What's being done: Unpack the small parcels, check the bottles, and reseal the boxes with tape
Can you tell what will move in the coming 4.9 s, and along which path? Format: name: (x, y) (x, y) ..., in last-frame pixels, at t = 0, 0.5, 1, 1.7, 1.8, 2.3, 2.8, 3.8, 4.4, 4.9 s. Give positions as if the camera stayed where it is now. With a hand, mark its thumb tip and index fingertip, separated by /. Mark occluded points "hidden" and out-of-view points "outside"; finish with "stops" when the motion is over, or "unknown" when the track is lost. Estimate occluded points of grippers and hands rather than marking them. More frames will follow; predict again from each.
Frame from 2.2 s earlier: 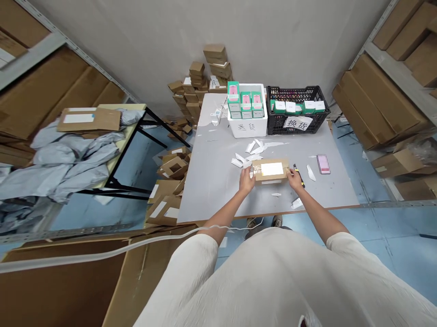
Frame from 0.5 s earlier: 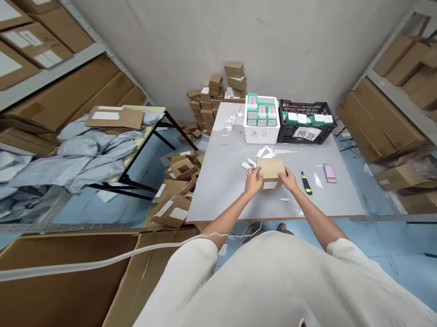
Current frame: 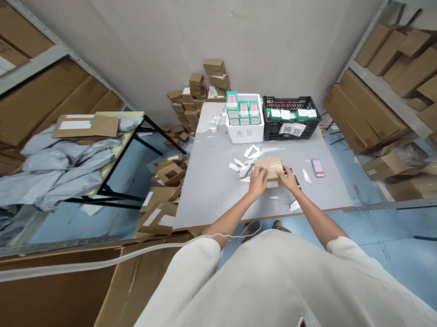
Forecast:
small cardboard parcel with white label: (268, 170) (255, 175) (257, 179) (258, 179) (258, 180) (254, 182) (257, 180) (259, 178) stops
black and yellow utility knife: (296, 179) (296, 179) (296, 179) (293, 178) (293, 178) (291, 180) (291, 175) (261, 175) (261, 175) (270, 174)
left hand: (264, 177)/(267, 170) (243, 180)/(239, 176) (243, 187)/(243, 184) (255, 191)/(259, 185) (254, 192)/(258, 185) (250, 194)/(254, 185) (251, 194)/(256, 185) stops
right hand: (278, 172)/(279, 166) (265, 180)/(268, 175) (271, 184)/(273, 179) unknown

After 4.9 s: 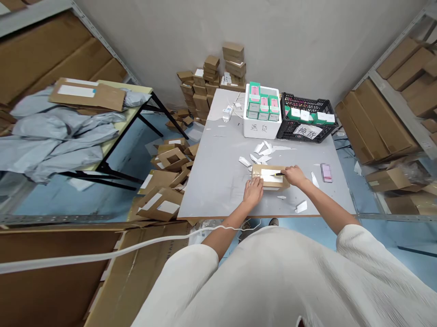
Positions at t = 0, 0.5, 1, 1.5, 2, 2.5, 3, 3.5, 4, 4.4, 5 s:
black and yellow utility knife: (281, 174) (300, 176) (298, 178) (288, 176) (295, 185) (293, 185) (297, 189) (296, 185) (294, 181) (290, 182) (295, 181)
left hand: (261, 189)/(265, 179) (259, 187)/(262, 178) (272, 186)/(274, 178) (269, 187)/(272, 178) (269, 188)/(272, 178) (270, 189)/(273, 179) (271, 189)/(274, 180) (271, 186)/(274, 176) (269, 176)/(274, 169) stops
right hand: (284, 174)/(282, 176) (304, 177)/(301, 178) (301, 181)/(297, 179) (291, 178)/(287, 178) (290, 187)/(289, 188) (291, 187)/(289, 188) (293, 189)/(290, 189) (293, 185)/(292, 187) (296, 185)/(291, 180) (292, 186)/(286, 179) (294, 184)/(290, 177)

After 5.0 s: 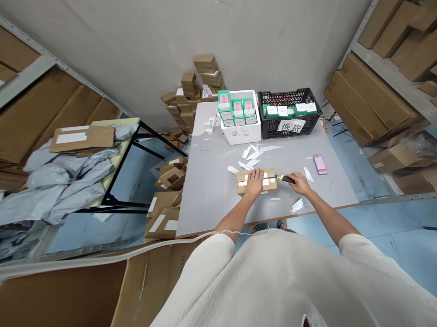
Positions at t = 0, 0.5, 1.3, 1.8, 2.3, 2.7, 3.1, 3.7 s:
small cardboard parcel with white label: (257, 181) (257, 180) (268, 181) (267, 178) (255, 179) stops
black and yellow utility knife: (287, 179) (284, 169) (280, 175) (279, 166) (278, 176) (281, 178) (277, 174) (281, 180)
left hand: (260, 181)/(264, 170) (263, 185)/(260, 173) (260, 185)/(263, 180) (280, 191)/(272, 174) (256, 191)/(263, 175) (260, 190)/(264, 178) stops
right hand: (288, 182)/(283, 176) (285, 175)/(283, 167) (280, 181)/(280, 175) (278, 173)/(279, 169) (274, 177)/(276, 175) (280, 179)/(280, 179) (281, 175)/(278, 175) (282, 181)/(280, 183)

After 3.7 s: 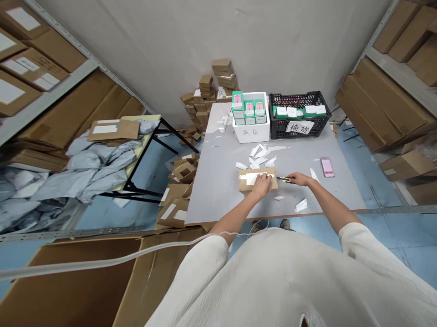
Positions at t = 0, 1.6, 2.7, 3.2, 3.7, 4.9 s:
small cardboard parcel with white label: (258, 179) (259, 179) (272, 184) (270, 171) (271, 178) (268, 175)
black and yellow utility knife: (287, 180) (287, 178) (291, 173) (293, 176) (293, 177) (271, 172)
left hand: (268, 189)/(271, 179) (264, 177)/(266, 168) (263, 185)/(257, 176) (258, 184)/(255, 175) (259, 186)/(253, 179) (262, 192)/(266, 179)
right hand: (287, 181)/(286, 182) (289, 181)/(285, 175) (289, 175)/(290, 174) (290, 177)/(292, 177) (290, 177)/(292, 177) (273, 174)/(271, 174)

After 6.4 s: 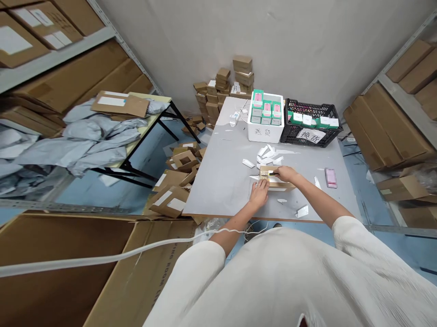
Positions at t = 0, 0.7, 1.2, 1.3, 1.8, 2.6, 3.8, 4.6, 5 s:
black and yellow utility knife: (274, 173) (296, 176) (307, 179) (305, 179) (298, 179) (296, 182) hidden (299, 186) (300, 184)
left hand: (266, 194)/(271, 181) (264, 192)/(269, 181) (275, 187)/(277, 177) (278, 187)/(280, 176) (276, 188)/(278, 181) (275, 190)/(279, 182) (276, 188)/(280, 180) (278, 177)/(282, 170) (278, 179)/(283, 169)
right hand: (275, 175)/(275, 176) (297, 177)/(296, 178) (310, 182)/(309, 182) (309, 182)/(307, 182) (303, 179)/(299, 180) (299, 185)/(299, 187) unknown

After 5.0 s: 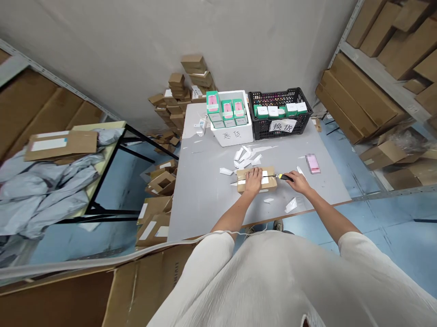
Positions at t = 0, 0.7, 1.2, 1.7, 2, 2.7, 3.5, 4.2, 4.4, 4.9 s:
black and yellow utility knife: (284, 177) (290, 172) (272, 167) (269, 169) (272, 175) (277, 171) (284, 175) (288, 186) (290, 183) (282, 180)
left hand: (260, 178)/(263, 167) (259, 179)/(263, 168) (260, 187)/(257, 176) (252, 187)/(254, 183) (258, 181)/(257, 175) (258, 192)/(265, 175) (262, 191)/(267, 182) (263, 192)/(267, 181) (264, 191)/(268, 178) (259, 180)/(262, 170)
right hand: (286, 180)/(282, 175) (288, 176)/(286, 170) (274, 171)/(272, 165) (272, 173)/(271, 170) (273, 179)/(273, 177) (276, 172)/(277, 172) (284, 179)/(284, 179) (285, 188)/(288, 188) (285, 185)/(289, 186) (284, 183)/(280, 180)

